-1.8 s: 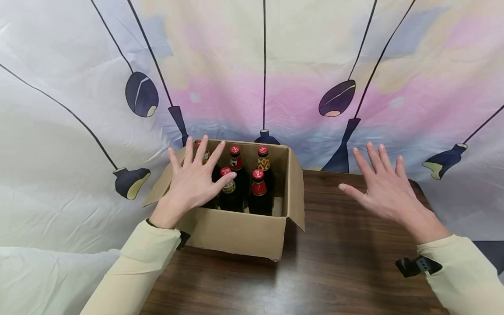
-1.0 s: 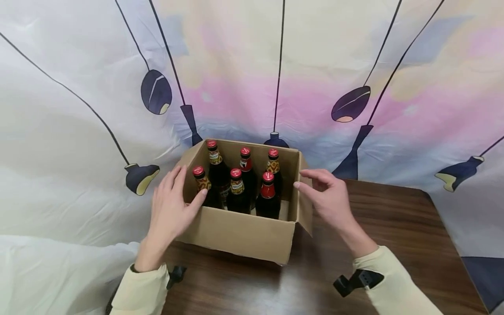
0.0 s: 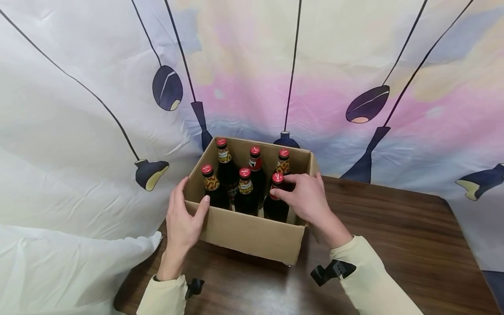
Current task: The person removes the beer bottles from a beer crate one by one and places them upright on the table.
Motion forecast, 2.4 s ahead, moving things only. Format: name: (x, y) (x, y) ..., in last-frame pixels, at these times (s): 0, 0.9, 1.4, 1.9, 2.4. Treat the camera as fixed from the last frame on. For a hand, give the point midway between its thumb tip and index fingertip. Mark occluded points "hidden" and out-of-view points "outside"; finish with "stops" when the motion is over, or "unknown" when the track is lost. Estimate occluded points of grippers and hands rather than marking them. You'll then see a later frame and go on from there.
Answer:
green beer bottle with red neck label: (276, 203) (282, 201) (291, 193) (293, 183) (309, 149)
right hand: (270, 185) (276, 176) (285, 162) (289, 136) (309, 85)

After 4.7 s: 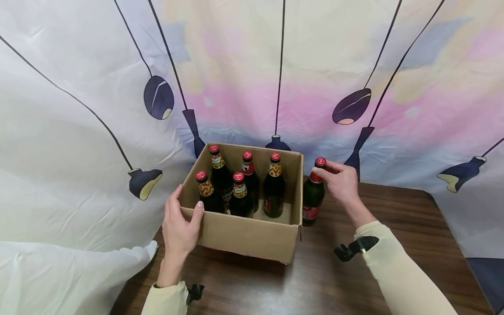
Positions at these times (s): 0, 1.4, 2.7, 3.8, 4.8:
green beer bottle with yellow and white neck label: (240, 199) (240, 199) (240, 199) (248, 192) (282, 163)
right hand: (311, 164) (312, 151) (230, 184) (239, 167) (280, 106)

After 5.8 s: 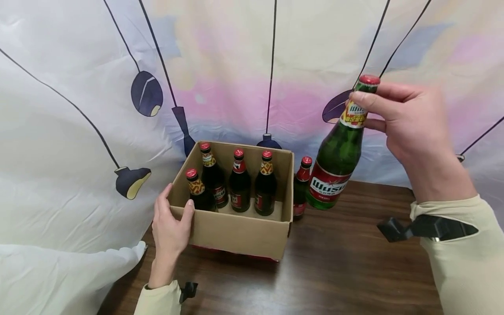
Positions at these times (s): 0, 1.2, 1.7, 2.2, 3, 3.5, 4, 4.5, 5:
green beer bottle with yellow and white neck label: (340, 151) (326, 196) (323, 196) (321, 194) (317, 194) stops
right hand: (349, 92) (334, 163) (328, 167) (325, 167) (331, 148) (254, 157) (202, 175) (187, 177) (184, 176)

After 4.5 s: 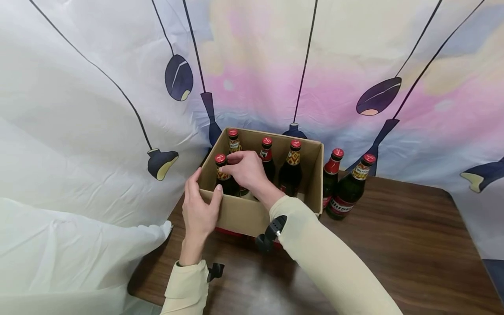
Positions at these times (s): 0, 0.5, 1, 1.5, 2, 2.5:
green beer bottle with yellow patterned neck label: (227, 181) (227, 180) (235, 177) (263, 174) (288, 166) (312, 141)
right hand: (215, 163) (212, 162) (223, 149) (251, 139) (280, 118) (311, 76)

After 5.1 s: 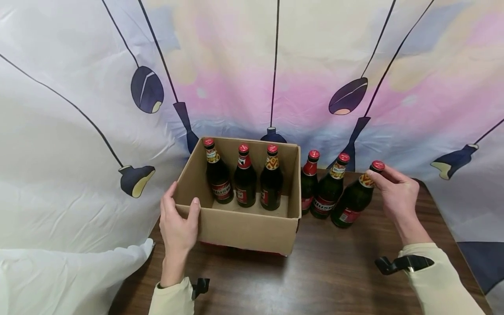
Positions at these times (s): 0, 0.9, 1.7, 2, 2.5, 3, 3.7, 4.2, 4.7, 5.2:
green beer bottle with yellow patterned neck label: (271, 180) (271, 180) (271, 180) (271, 180) (270, 181) (269, 181) (266, 181) (267, 180) (272, 172) (283, 157)
right hand: (368, 167) (370, 160) (294, 143) (271, 142) (261, 150) (258, 154) (257, 149) (259, 145) (262, 131) (275, 100)

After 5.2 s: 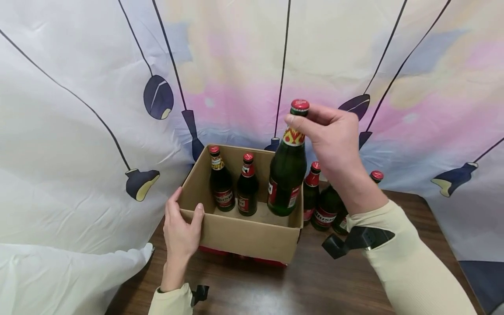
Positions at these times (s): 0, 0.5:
green beer bottle with yellow patterned neck label: (288, 164) (303, 151)
right hand: (282, 111) (305, 84)

